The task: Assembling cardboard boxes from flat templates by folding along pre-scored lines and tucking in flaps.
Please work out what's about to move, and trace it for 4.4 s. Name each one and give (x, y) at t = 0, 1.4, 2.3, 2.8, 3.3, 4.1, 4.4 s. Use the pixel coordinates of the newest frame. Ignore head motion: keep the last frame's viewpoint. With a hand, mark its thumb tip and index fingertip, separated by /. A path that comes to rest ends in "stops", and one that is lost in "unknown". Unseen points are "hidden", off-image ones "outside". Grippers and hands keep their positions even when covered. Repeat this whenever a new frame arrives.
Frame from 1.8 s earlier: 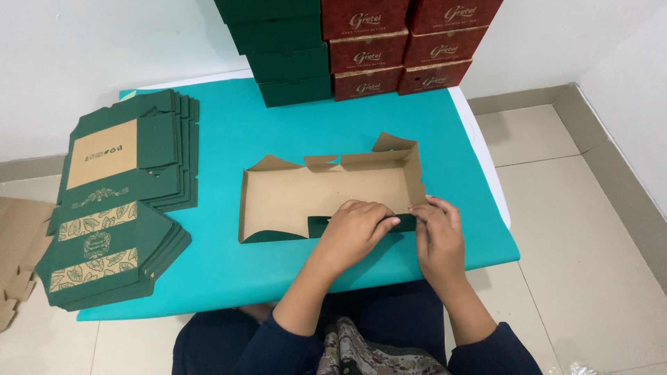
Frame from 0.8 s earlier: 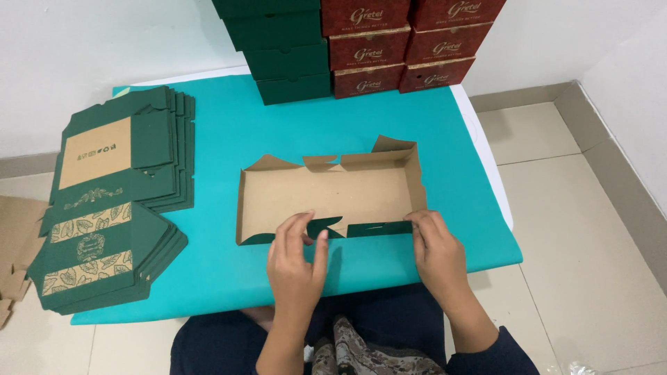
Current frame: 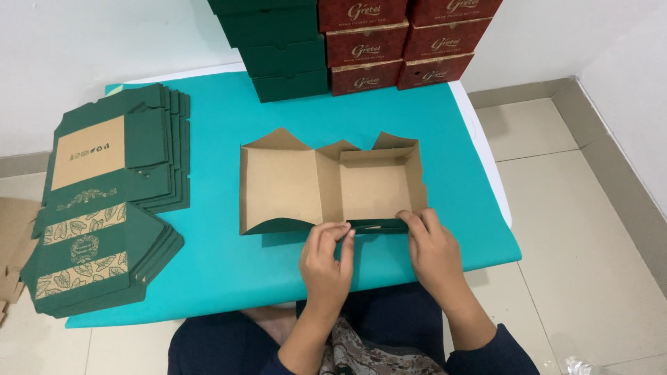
green cardboard box with leaf pattern: (333, 187) (340, 179) (364, 165) (359, 157) stops
left hand: (351, 234)/(346, 231) (366, 226)/(374, 221) (393, 272)/(355, 201) (328, 227)/(333, 198) (339, 227)/(346, 204) (342, 230)/(350, 216) (342, 230)/(349, 218)
right hand: (410, 230)/(403, 213) (410, 225)/(402, 204) (395, 231)/(396, 204) (377, 203)/(371, 186) (376, 200)/(373, 187) (376, 208)/(359, 198) (376, 207)/(360, 197)

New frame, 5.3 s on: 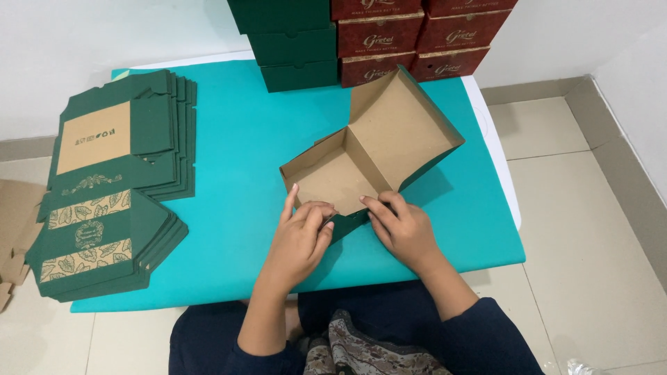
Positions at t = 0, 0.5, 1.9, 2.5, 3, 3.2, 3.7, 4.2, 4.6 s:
green cardboard box with leaf pattern: (369, 152) (367, 153) (370, 151) (380, 170) (380, 175) (381, 180) (380, 178) (381, 181) (379, 186)
left hand: (331, 223)/(332, 218) (331, 221)/(331, 218) (354, 229)/(355, 223) (311, 198)/(300, 172) (339, 198)/(328, 169) (349, 205)/(328, 164) (349, 196)/(322, 156) (311, 150)/(318, 138) (338, 178)/(324, 135)
right hand: (371, 211)/(363, 198) (373, 212)/(367, 203) (369, 220)/(362, 212) (425, 189)/(426, 204) (425, 198)/(412, 209) (436, 198)/(419, 203) (441, 204)/(422, 206) (477, 134)/(444, 138) (445, 170)/(443, 139)

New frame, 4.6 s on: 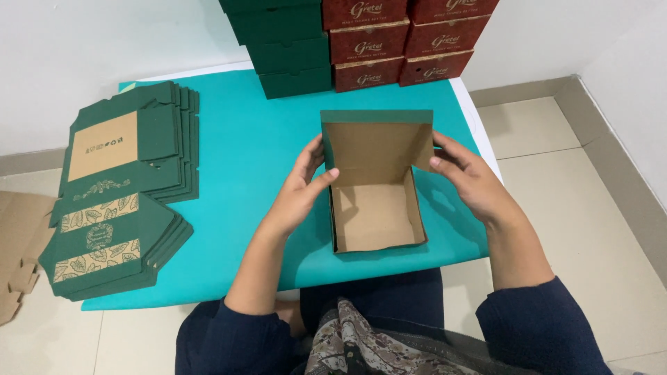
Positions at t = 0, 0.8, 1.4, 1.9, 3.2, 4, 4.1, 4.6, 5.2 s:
green cardboard box with leaf pattern: (376, 182) (382, 202) stops
left hand: (337, 175)/(322, 136) (341, 202)/(336, 160) (341, 204)/(336, 162) (341, 206)/(336, 164) (336, 209)/(322, 177) (328, 202)/(319, 166) (330, 201)/(318, 163) (332, 198)/(330, 162) (325, 199)/(337, 183)
right hand: (438, 165)/(435, 137) (421, 204)/(419, 164) (423, 207)/(423, 167) (422, 206)/(422, 168) (424, 212)/(422, 174) (436, 215)/(422, 180) (434, 213)/(422, 181) (431, 218)/(422, 188) (440, 208)/(421, 192)

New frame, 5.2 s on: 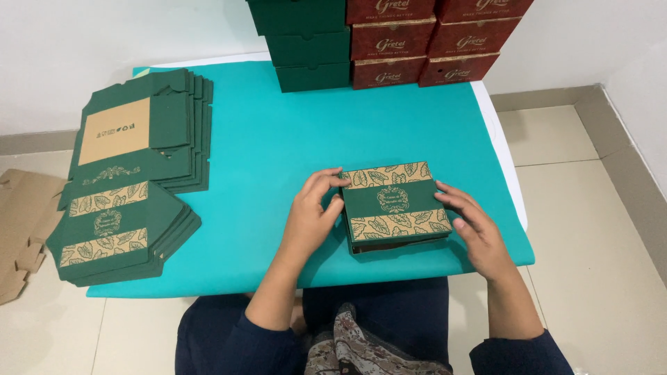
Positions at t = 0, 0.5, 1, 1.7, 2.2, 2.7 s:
green cardboard box with leaf pattern: (394, 205) (392, 206) (391, 206) (388, 205) (393, 196) outside
left hand: (337, 200)/(351, 184) (358, 250)/(353, 225) (354, 255)/(354, 249) (358, 253)/(353, 246) (341, 243)/(332, 216) (363, 242)/(335, 207)
right hand: (454, 215)/(436, 197) (431, 234)/(430, 212) (438, 240)/(432, 229) (437, 244)/(437, 236) (452, 229)/(455, 221) outside

